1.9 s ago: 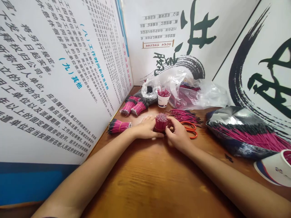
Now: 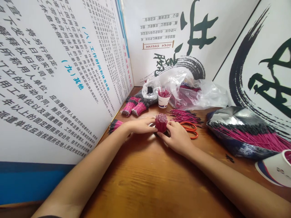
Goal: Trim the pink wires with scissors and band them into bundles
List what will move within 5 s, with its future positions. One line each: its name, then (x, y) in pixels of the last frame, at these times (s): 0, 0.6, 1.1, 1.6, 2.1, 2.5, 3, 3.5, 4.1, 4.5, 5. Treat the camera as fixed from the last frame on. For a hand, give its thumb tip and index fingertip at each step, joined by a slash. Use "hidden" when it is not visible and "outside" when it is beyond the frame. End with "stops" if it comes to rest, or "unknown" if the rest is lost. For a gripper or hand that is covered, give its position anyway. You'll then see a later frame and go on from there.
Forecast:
banded bundle of pink wires: (161, 124) (161, 123) (161, 122) (164, 124) (156, 123) (152, 123) (152, 123) (151, 124) (148, 122) (146, 121) (144, 119)
orange-handled scissors: (191, 130) (191, 130) (191, 130) (191, 130) (191, 130) (191, 130) (191, 130) (191, 130) (191, 130) (179, 128) (186, 129)
left hand: (158, 131)/(163, 123) (154, 135)/(161, 125) (167, 127)/(166, 115) (169, 123)/(169, 123) (155, 112)/(154, 113) (150, 114)/(149, 116) (151, 113)/(150, 117) (150, 115)/(150, 118) (162, 124)/(165, 122) (158, 125)/(160, 123) (164, 125)/(165, 125)
right hand: (158, 132)/(161, 130) (158, 132)/(164, 129) (159, 131)/(165, 129) (159, 132)/(164, 129) (158, 134)/(163, 128) (159, 132)/(164, 133) (160, 134)/(161, 137) (159, 137)/(157, 134) (164, 133)/(162, 135) (181, 128)/(178, 128) (186, 130)/(182, 128)

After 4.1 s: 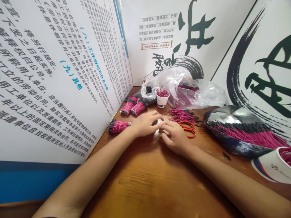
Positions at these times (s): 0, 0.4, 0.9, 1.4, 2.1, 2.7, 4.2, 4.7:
orange-handled scissors: (187, 128) (176, 127) (183, 128) (199, 118) (192, 125) (184, 132) (179, 133) (179, 133)
left hand: (160, 123)/(163, 122) (157, 124)/(158, 123) (163, 124)/(164, 124) (179, 133)/(179, 131) (182, 119)/(182, 121) (171, 125)/(172, 127) (169, 121)/(170, 122) (169, 120)/(170, 122)
right hand: (163, 132)/(160, 134) (179, 127)/(176, 127) (184, 129)/(180, 127) (193, 121)/(195, 116) unknown

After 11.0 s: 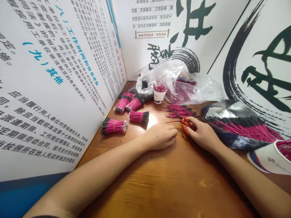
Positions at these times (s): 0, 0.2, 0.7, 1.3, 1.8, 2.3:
single pink wire with black tip: (173, 122) (176, 123) (175, 128) (174, 126) (177, 126) (178, 127)
left hand: (174, 138)/(172, 138) (172, 136)/(171, 137) (167, 127)/(170, 128) (166, 123)/(169, 121) (170, 126)/(170, 128) (169, 129)/(170, 130)
right hand: (185, 126)/(183, 122) (185, 126)/(183, 122) (186, 127)/(183, 123) (185, 130)/(184, 129) (185, 129)/(184, 128) (185, 130)/(186, 131)

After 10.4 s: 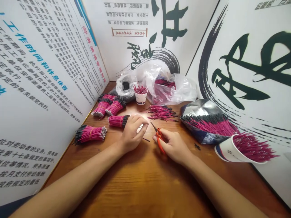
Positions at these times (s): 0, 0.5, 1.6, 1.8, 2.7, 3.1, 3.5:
orange-handled scissors: (160, 137) (159, 138) (159, 136) (159, 137) (172, 123) (172, 122) (170, 125)
left hand: (146, 124)/(148, 127) (146, 123)/(147, 127) (146, 123)/(148, 126) (146, 123)/(148, 126) (150, 138)/(150, 140) (145, 140)/(148, 140) (147, 141)/(145, 141)
right hand: (154, 138)/(160, 142) (153, 138)/(162, 144) (154, 137)/(162, 144) (154, 137)/(163, 145) (169, 125)/(168, 124) (170, 125)/(170, 124) (171, 128)/(169, 125)

